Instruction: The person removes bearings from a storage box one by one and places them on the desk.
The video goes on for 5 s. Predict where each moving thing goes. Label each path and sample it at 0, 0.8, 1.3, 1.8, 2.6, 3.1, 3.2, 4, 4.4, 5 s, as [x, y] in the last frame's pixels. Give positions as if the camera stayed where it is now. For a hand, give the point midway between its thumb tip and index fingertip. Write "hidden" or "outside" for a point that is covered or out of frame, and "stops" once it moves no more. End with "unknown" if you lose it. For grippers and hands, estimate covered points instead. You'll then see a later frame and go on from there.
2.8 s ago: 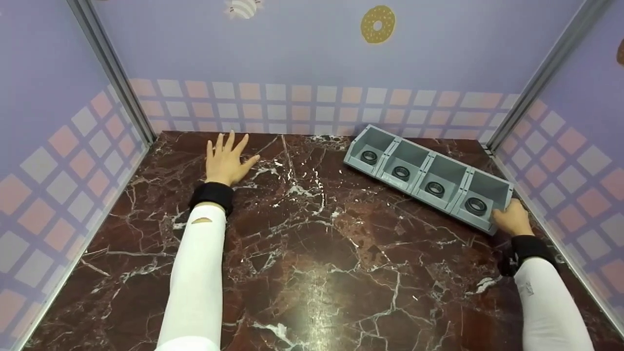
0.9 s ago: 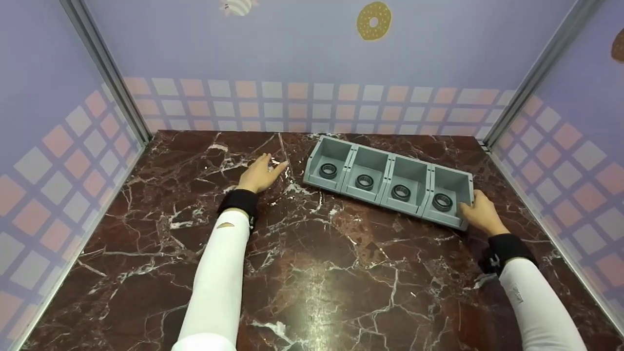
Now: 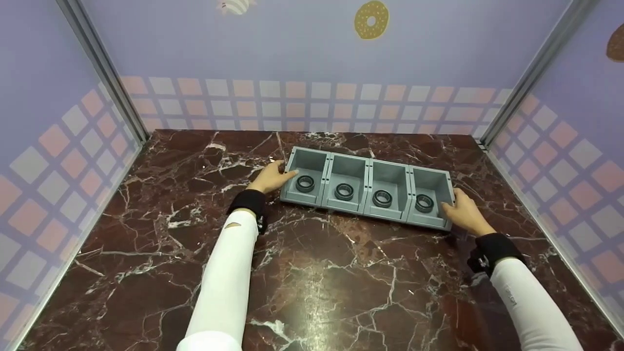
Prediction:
gray four-compartment storage box: [368, 187] [364, 189] [356, 189] [344, 187] [328, 187] [323, 189] stops
left hand: [286, 162] [287, 172] [277, 172] [264, 173] [248, 178] [242, 182] stops
right hand: [440, 195] [437, 194] [429, 191] [417, 187] [402, 183] [397, 184] [397, 184] [398, 185] [398, 186] [399, 177]

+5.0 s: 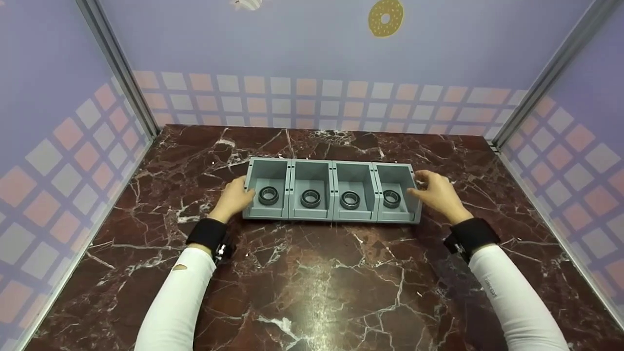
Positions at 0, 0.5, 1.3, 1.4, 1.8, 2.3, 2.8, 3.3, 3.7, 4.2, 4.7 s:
right hand: [409, 178] [399, 172] [386, 184] [385, 185] [384, 188] [382, 192] [382, 194] [383, 195] [383, 195] [382, 195] [384, 189]

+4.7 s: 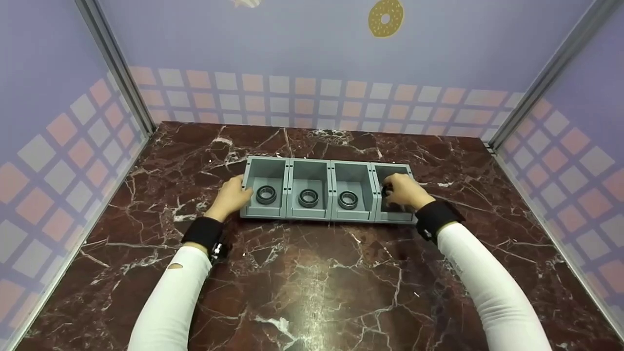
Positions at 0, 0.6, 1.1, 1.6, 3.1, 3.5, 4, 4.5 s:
black ring bearing: [389, 191] [390, 191] [397, 191] [400, 196] [407, 227] [407, 237] [406, 250] [406, 261]
right hand: [382, 189] [382, 187] [388, 189] [391, 194] [396, 227] [396, 237] [396, 250] [394, 260]

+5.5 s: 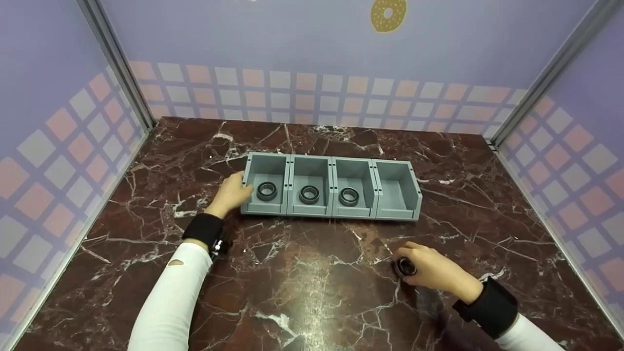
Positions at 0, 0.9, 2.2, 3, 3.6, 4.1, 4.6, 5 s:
right hand: [396, 265] [396, 266] [392, 259] [385, 231] [375, 207] [365, 190] [354, 182] [347, 181]

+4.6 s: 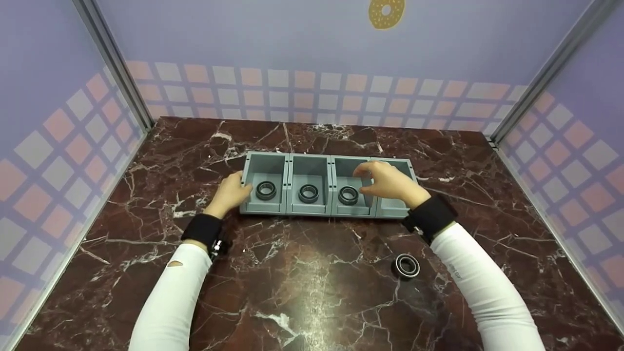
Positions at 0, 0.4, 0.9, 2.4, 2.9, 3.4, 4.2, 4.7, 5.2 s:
right hand: [353, 181] [346, 179] [340, 180] [340, 191] [341, 192] [341, 192] [342, 192] [341, 188] [340, 186]

